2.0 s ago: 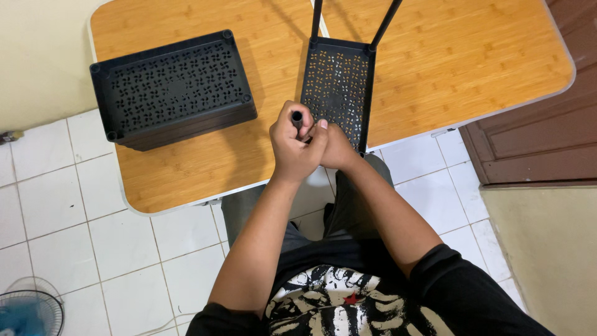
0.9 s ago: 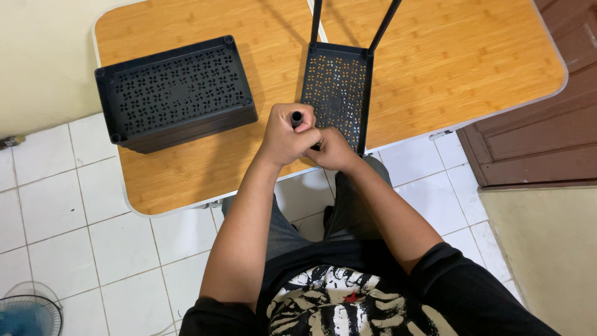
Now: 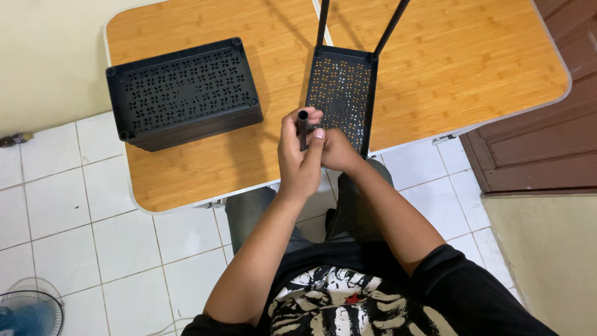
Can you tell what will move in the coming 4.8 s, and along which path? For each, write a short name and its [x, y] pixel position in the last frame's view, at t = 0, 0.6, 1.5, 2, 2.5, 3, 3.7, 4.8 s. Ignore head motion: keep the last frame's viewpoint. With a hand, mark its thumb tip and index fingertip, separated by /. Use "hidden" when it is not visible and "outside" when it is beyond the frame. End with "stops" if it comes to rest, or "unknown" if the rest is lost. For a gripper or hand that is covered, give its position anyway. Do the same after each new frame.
black plastic tube: [303, 133] [305, 132] [303, 127] [304, 125] [303, 128] [305, 122] [306, 121] [304, 125]
left hand: [320, 129]/[311, 112] [328, 119]/[313, 132] [320, 132]/[300, 133] [319, 131]/[298, 129] [331, 131]/[311, 108] [326, 110]/[308, 129] [325, 128]/[303, 129] [318, 137]/[307, 133]
right hand: [307, 152]/[307, 147] [307, 151]/[307, 145] [304, 151]/[310, 146] [301, 156]/[307, 146] [306, 148]/[308, 143] [308, 143]/[309, 136] [302, 149]/[308, 137] [355, 115]/[355, 104]

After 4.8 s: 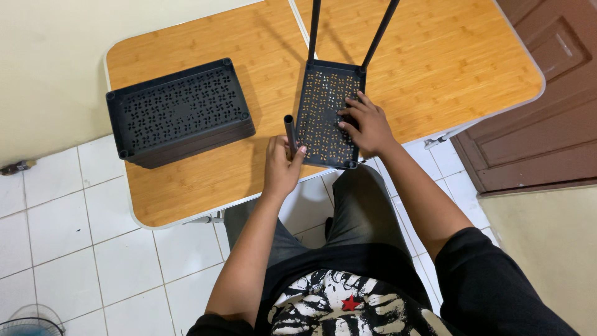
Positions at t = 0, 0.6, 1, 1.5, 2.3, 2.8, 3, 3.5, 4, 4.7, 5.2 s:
black plastic tube: [291, 137] [275, 110] [268, 98] [264, 79] [270, 58] [264, 58] [266, 61] [265, 67] stops
left hand: [305, 147]/[295, 145] [291, 135]/[278, 139] [285, 125]/[274, 131] [289, 130]/[277, 117] [305, 149]/[293, 122] [303, 148]/[289, 122] [302, 145]/[286, 119] [296, 146]/[277, 117] [268, 147]/[248, 119] [182, 163]/[163, 142] [154, 162]/[152, 150]
right hand: [341, 125]/[341, 114] [347, 131]/[341, 112] [346, 144]/[344, 123] [331, 144]/[337, 128] [323, 142]/[332, 126] [321, 141]/[333, 123] [322, 139]/[335, 120] [323, 130]/[338, 108] [309, 133]/[321, 114] [233, 168]/[229, 134] [215, 149]/[209, 131]

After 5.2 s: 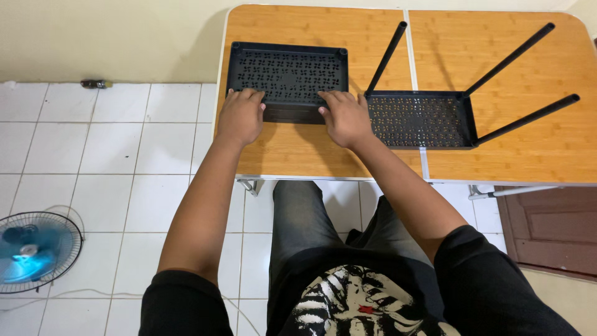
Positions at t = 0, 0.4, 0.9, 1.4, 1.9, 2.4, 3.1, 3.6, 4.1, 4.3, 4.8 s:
black plastic tube: hidden [291, 101] [297, 98] [334, 88] [391, 99] [377, 111] [406, 120] [405, 117] stops
left hand: [261, 104]/[262, 93] [261, 105]/[263, 97] [269, 100]/[269, 90] [318, 91]/[307, 60] [395, 98]/[397, 83] [387, 109]/[388, 96] [405, 126]/[406, 115] [424, 119]/[422, 107] [424, 120]/[405, 124] [421, 117]/[404, 126] [420, 116]/[403, 122]
right hand: [322, 110]/[321, 93] [320, 110]/[321, 100] [326, 108]/[331, 97] [374, 103]/[371, 93] [389, 129]/[395, 118] [375, 150]/[382, 134] [380, 147]/[379, 143] [379, 145]/[380, 138] [385, 149]/[382, 142] stops

